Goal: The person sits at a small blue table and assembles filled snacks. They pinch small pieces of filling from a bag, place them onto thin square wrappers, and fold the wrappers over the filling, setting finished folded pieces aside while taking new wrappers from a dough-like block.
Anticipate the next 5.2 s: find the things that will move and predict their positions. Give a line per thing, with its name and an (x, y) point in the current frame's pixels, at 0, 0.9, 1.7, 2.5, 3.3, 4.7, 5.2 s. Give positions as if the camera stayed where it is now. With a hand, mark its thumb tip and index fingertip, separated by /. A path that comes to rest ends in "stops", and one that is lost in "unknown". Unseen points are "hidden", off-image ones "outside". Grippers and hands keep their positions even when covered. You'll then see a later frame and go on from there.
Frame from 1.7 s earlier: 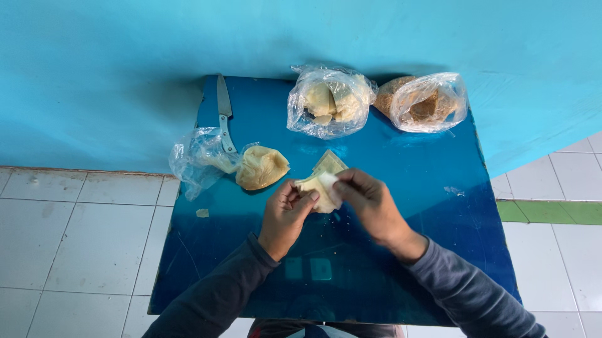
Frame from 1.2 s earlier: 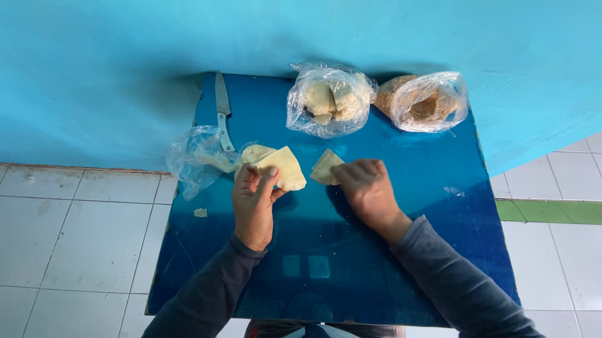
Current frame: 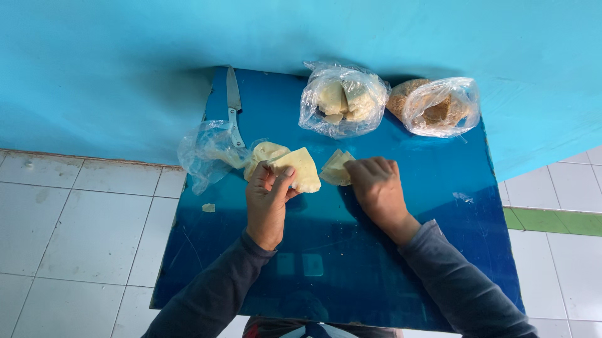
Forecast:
stack of pale yellow wrappers: (298, 171) (300, 171) (319, 183) (320, 192) (293, 167) (301, 172) (302, 172)
thin triangular wrapper: hidden hidden hidden (334, 189) (371, 151) (338, 174) (339, 175)
left hand: (288, 170)/(288, 160) (290, 170)/(290, 166) (320, 191)/(326, 188) (326, 199)/(323, 190) (284, 167)/(281, 161) (292, 170)/(290, 163) (292, 170)/(290, 163)
right hand: (352, 174)/(349, 166) (341, 195)/(332, 179) (331, 200)/(335, 183) (343, 193)/(338, 190) (369, 159)/(371, 154) (349, 178)/(348, 170) (343, 197)/(336, 184)

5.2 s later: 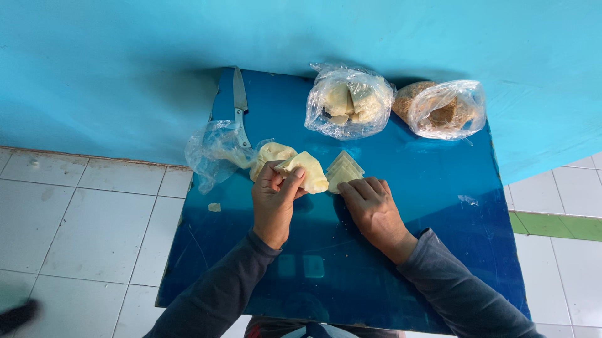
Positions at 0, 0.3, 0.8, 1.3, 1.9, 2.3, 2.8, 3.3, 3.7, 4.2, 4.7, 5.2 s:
stack of pale yellow wrappers: (308, 173) (310, 174) (312, 176) (332, 190) (327, 192) (327, 191) (322, 188) (298, 170) (303, 174) (305, 176) (308, 176) (330, 189)
left hand: (297, 171)/(296, 164) (299, 172)/(298, 166) (303, 174)/(301, 167) (321, 186)/(331, 188) (327, 193)/(327, 188) (334, 200)/(331, 190) (325, 191)/(321, 187) (293, 166)/(290, 161) (298, 170)/(294, 163) (300, 172)/(297, 167) (302, 173)/(298, 168) (316, 184)/(327, 188)
right hand: (347, 198)/(341, 185) (345, 201)/(339, 187) (337, 200)/(337, 186) (333, 208)/(342, 182) (343, 202)/(338, 189) (346, 201)/(340, 194) (356, 184)/(352, 180) (352, 194)/(348, 180) (345, 209)/(341, 193) (347, 208)/(344, 192) (330, 211)/(337, 198) (333, 208)/(341, 186)

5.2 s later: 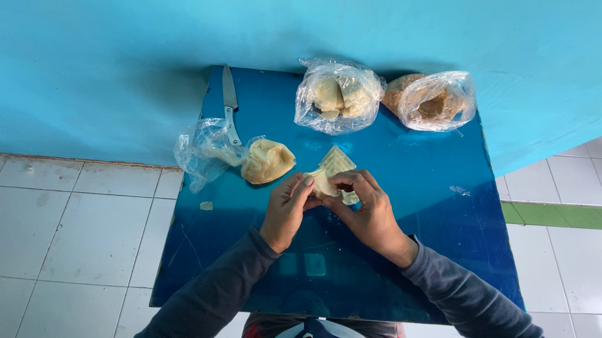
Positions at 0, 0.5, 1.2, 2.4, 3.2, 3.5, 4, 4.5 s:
stack of pale yellow wrappers: (322, 184) (320, 186) (318, 185) (317, 182) (296, 172) (297, 172) (318, 187) (327, 197)
thin triangular wrapper: hidden hidden (335, 182) (369, 170) (336, 188) (335, 188) (347, 194) hidden
left hand: (308, 179)/(320, 183) (323, 191)/(324, 186) (331, 203)/(324, 188) (310, 188)/(308, 170) (287, 172)/(285, 151) (289, 174)/(287, 153) (308, 186)/(311, 177) (317, 187)/(321, 189)
right hand: (325, 203)/(332, 181) (338, 193)/(333, 187) (340, 193)/(335, 188) (383, 166)/(377, 161) (341, 210)/(330, 193) (338, 212)/(328, 197) (335, 208)/(345, 185) (346, 195)/(342, 187)

